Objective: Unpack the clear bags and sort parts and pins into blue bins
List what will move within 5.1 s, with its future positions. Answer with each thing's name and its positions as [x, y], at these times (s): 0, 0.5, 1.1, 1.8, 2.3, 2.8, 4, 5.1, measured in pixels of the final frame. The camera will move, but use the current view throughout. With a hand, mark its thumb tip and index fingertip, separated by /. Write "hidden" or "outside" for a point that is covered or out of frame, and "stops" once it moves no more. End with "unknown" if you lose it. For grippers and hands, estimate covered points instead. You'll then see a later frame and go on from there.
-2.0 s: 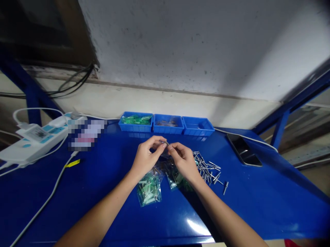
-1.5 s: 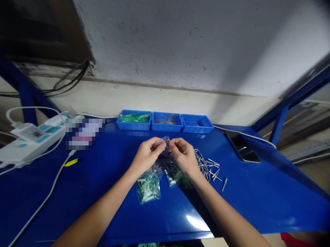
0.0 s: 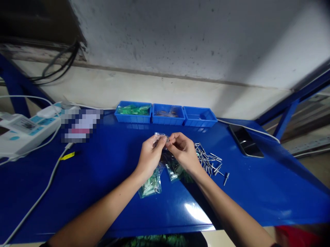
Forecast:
left hand: [166, 137]/[168, 139] [167, 138]/[169, 138] [168, 139]/[169, 138] [168, 139]/[168, 137] [165, 139]/[167, 137] [167, 134]/[168, 139] [166, 139]/[166, 141] [159, 128]/[160, 145]
right hand: [167, 143]/[170, 141] [168, 142]/[168, 144] [172, 142]/[172, 145] [168, 142]/[171, 144] [167, 142]/[167, 143] [173, 141]/[169, 140] [170, 137]/[169, 144] [171, 140]/[169, 139]

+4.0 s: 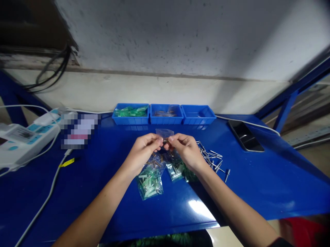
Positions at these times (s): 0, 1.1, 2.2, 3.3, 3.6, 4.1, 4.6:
small clear bag of copper pins: [165, 137] [164, 142] [166, 110] hidden hidden hidden hidden
small clear bag of copper pins: hidden hidden hidden [161, 137] [166, 134] [161, 139] [189, 90]
left hand: [164, 140]/[165, 141] [157, 130]/[159, 146] [161, 141]/[156, 134] [153, 130]/[153, 136] [148, 128]/[157, 137] [151, 138]/[156, 142] [149, 149]/[152, 140]
right hand: [168, 138]/[167, 144] [170, 141]/[168, 140] [180, 118]/[179, 107] [167, 131]/[166, 138] [170, 139]/[166, 137] [165, 132]/[163, 140] [190, 102]/[187, 95]

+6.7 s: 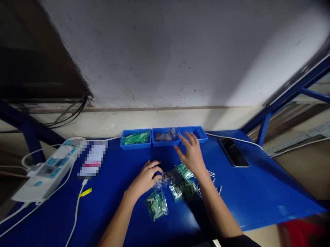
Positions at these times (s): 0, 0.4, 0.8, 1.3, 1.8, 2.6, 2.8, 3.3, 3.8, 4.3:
small clear bag of copper pins: [161, 180] [159, 174] [156, 160] [157, 163] [158, 162] [153, 156] [163, 161] [159, 161] [164, 160] [159, 161]
left hand: [161, 175]/[163, 173] [158, 177]/[161, 166] [156, 165]/[153, 162] [155, 161]/[155, 166] [157, 161]/[157, 164] [153, 159]/[153, 161] [156, 164]/[159, 163] [152, 159]/[159, 166] [160, 168]/[164, 169] [156, 162]/[157, 162]
right hand: [180, 146]/[179, 136] [165, 176]/[163, 161] [161, 165]/[160, 162] [160, 165]/[160, 167] [162, 165]/[162, 170] [165, 163]/[159, 161] [167, 158]/[161, 160] [165, 165]/[162, 165] [166, 160]/[165, 163] [167, 165]/[161, 163]

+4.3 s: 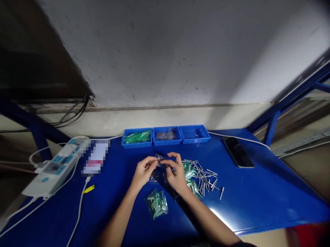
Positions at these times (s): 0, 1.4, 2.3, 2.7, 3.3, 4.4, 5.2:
small clear bag of copper pins: [159, 161] [166, 135] hidden hidden hidden hidden hidden
small clear bag of copper pins: [154, 177] [155, 167] [160, 158] [274, 140] [158, 168] [161, 166] [168, 136]
left hand: [156, 161]/[158, 161] [151, 165]/[155, 168] [158, 168]/[161, 165] [167, 180]/[166, 170] [154, 167]/[156, 171] [153, 165]/[159, 165] [169, 180]/[173, 175]
right hand: [167, 164]/[161, 162] [157, 163]/[157, 161] [163, 158]/[162, 159] [261, 150]/[262, 149] [167, 166]/[165, 167] [163, 165]/[158, 166] [174, 149]/[173, 144]

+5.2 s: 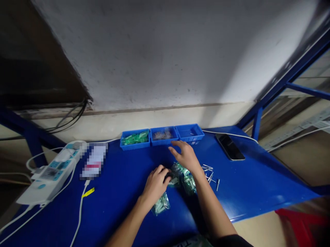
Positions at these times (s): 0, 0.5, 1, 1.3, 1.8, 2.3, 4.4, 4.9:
clear bag of green and white parts: [173, 179] [162, 161] [165, 155] [162, 159] [160, 159] [157, 161] [164, 165] [165, 167]
left hand: [168, 177]/[171, 172] [153, 160]/[156, 159] [156, 159]/[156, 154] [161, 164]/[162, 163] [157, 162]/[157, 159] [157, 164]/[157, 161] unknown
right hand: [171, 146]/[170, 142] [169, 153]/[166, 155] [168, 155]/[169, 149] [166, 158]/[164, 153] [164, 159]/[164, 162] [163, 158]/[164, 163] [169, 157]/[171, 152] [168, 158]/[169, 153]

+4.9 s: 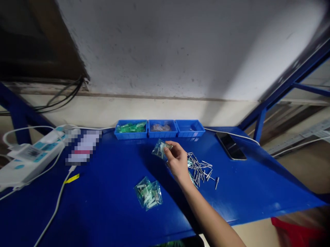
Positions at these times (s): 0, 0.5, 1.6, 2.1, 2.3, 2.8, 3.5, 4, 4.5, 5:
clear bag of green and white parts: [161, 150] [162, 143] [153, 152] [140, 128] [135, 127] stops
clear bag of green and white parts: [146, 192] [146, 192] [146, 192] [146, 192] [146, 192] [150, 166] [150, 163] [153, 164] stops
right hand: [166, 147]/[166, 143] [167, 150]/[163, 150] [164, 161]/[153, 154] [163, 154]/[158, 152] [167, 149]/[162, 149] [168, 153]/[164, 154] [156, 162]/[157, 162] [159, 158]/[159, 163] [158, 162]/[158, 166] [159, 166]/[158, 168]

